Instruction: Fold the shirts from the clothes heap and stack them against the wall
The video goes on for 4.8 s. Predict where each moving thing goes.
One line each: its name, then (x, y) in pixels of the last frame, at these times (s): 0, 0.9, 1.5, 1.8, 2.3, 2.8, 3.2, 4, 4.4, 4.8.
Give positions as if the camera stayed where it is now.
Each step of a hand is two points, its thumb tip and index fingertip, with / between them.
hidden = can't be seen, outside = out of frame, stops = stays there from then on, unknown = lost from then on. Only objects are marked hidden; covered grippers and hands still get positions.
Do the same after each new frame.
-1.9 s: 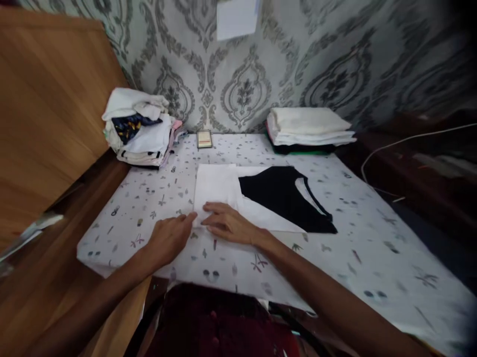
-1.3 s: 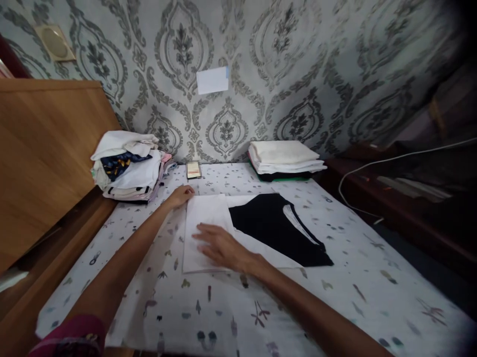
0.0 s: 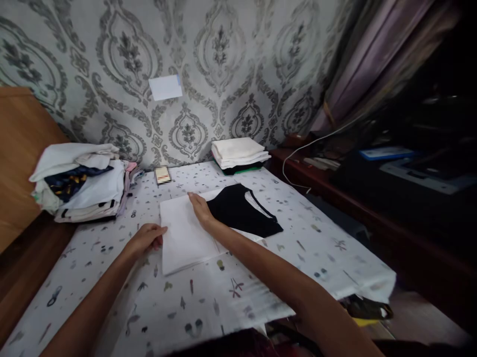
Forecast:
white shirt with black panel: (215, 224) (236, 215) (243, 215) (247, 216) (241, 217) (237, 214) (240, 214) (246, 214) stops
left hand: (170, 227)/(160, 236) (249, 200)/(249, 195) (263, 199)/(262, 193) (255, 199)/(257, 192) (216, 184)/(211, 190) (212, 187)/(210, 191) (234, 258)/(242, 257) (228, 259)/(231, 254) (230, 259)/(228, 259) (245, 239)/(237, 245)

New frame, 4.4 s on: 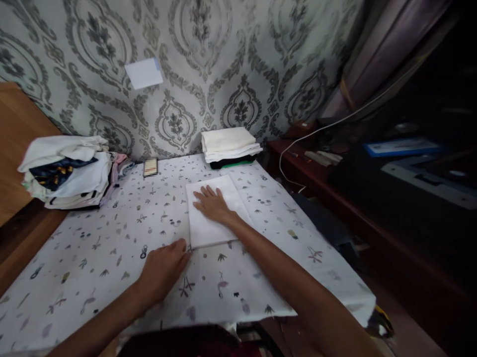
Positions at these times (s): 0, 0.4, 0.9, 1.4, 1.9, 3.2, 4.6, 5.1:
white shirt with black panel: (215, 211) (219, 212) (192, 220) (188, 224) (192, 226) (234, 135) (233, 137) (221, 136)
white shirt with zigzag stripes: (60, 150) (60, 150) (60, 150) (60, 150) (60, 150) (60, 150) (60, 150) (42, 134)
left hand: (186, 254)/(186, 254) (202, 236)/(196, 241) (149, 211)/(149, 212) (193, 218)/(183, 203) (157, 216)/(156, 213) (207, 133)/(204, 127) (159, 176)/(160, 168) (53, 153)/(62, 148)
right hand: (196, 201)/(195, 192) (211, 186)/(207, 180) (210, 192)/(214, 190) (185, 197)/(183, 189) (203, 188)/(207, 186) (257, 124)/(256, 125) (225, 139)/(223, 135) unknown

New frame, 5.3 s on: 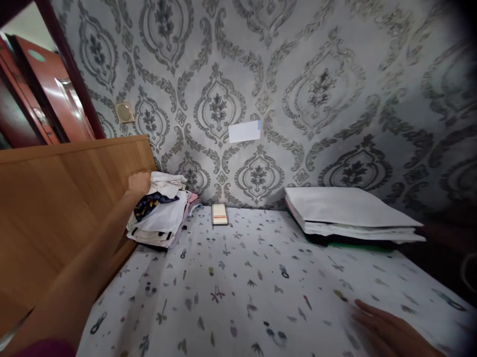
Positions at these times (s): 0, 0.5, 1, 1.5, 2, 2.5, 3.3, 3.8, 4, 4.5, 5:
white shirt with zigzag stripes: (162, 182) (181, 172) (219, 332) outside outside (250, 355) (237, 338) (241, 348) (241, 348) (241, 347) (248, 352)
left hand: (149, 178)/(152, 178) (176, 138)/(184, 140) unknown

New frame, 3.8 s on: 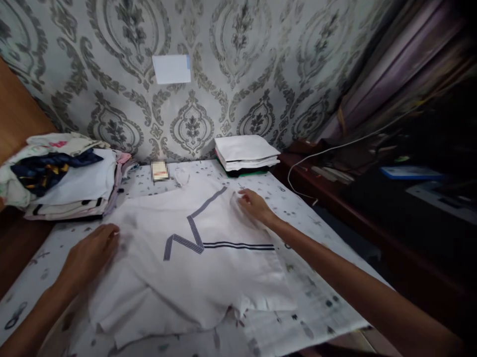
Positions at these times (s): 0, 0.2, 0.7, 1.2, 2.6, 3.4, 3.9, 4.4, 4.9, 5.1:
white shirt with zigzag stripes: (186, 253) (186, 253) (186, 252) (189, 250) (187, 257) (204, 253) (207, 253) (205, 256) stops
left hand: (118, 232)/(119, 237) (110, 284)/(98, 302) (123, 328)/(117, 324) (71, 314)/(74, 307) (229, 191)/(232, 189) (239, 205)/(240, 201) outside/(179, 350) (145, 351)/(165, 344) (259, 339)/(275, 319) (288, 337)/(283, 332)
right hand: (239, 198)/(237, 193) (278, 242)/(284, 252) (262, 286)/(264, 285) (269, 267)/(258, 257) (274, 246)/(274, 249) (298, 249)/(297, 235) (292, 339)/(293, 339) (343, 355)/(346, 344) (332, 353)/(319, 324) outside/(328, 332)

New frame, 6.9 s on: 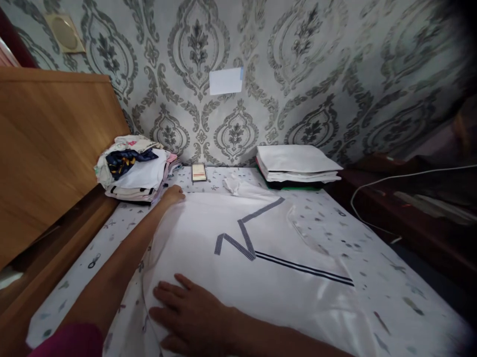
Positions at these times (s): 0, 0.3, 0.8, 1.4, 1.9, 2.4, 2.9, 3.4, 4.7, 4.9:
left hand: (182, 195)/(181, 195) (183, 190)/(183, 188) (212, 202)/(213, 194) (169, 230)/(175, 218) (164, 232)/(171, 220) (181, 264)/(186, 244) (215, 189)/(212, 191) unknown
right hand: (161, 352)/(153, 315) (159, 354)/(151, 321) (160, 353)/(150, 321) outside/(168, 349) (165, 352)/(169, 351) (218, 305)/(206, 285) (269, 217)/(263, 212) (271, 211)/(266, 207) (297, 209)/(284, 204) (294, 204)/(286, 204)

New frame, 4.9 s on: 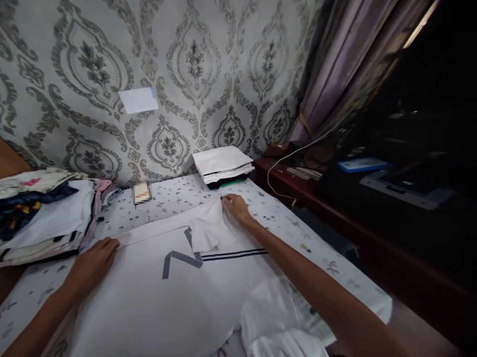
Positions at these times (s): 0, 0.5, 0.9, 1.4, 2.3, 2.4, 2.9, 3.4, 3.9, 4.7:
left hand: (113, 248)/(119, 246) (114, 245)/(116, 249) (113, 246)/(117, 246) (108, 251)/(110, 248) (111, 245)/(116, 246) (120, 239)/(126, 235) (135, 246)/(128, 232) (135, 244)/(122, 233) (187, 255)/(192, 250) (190, 249)/(191, 246)
right hand: (225, 200)/(221, 201) (221, 211)/(220, 214) (215, 227)/(223, 226) (211, 237)/(224, 231) (228, 221)/(229, 226) (223, 209)/(220, 208) (214, 211)/(218, 200) (213, 210)/(221, 198) (206, 214)/(204, 203) (201, 223)/(202, 209)

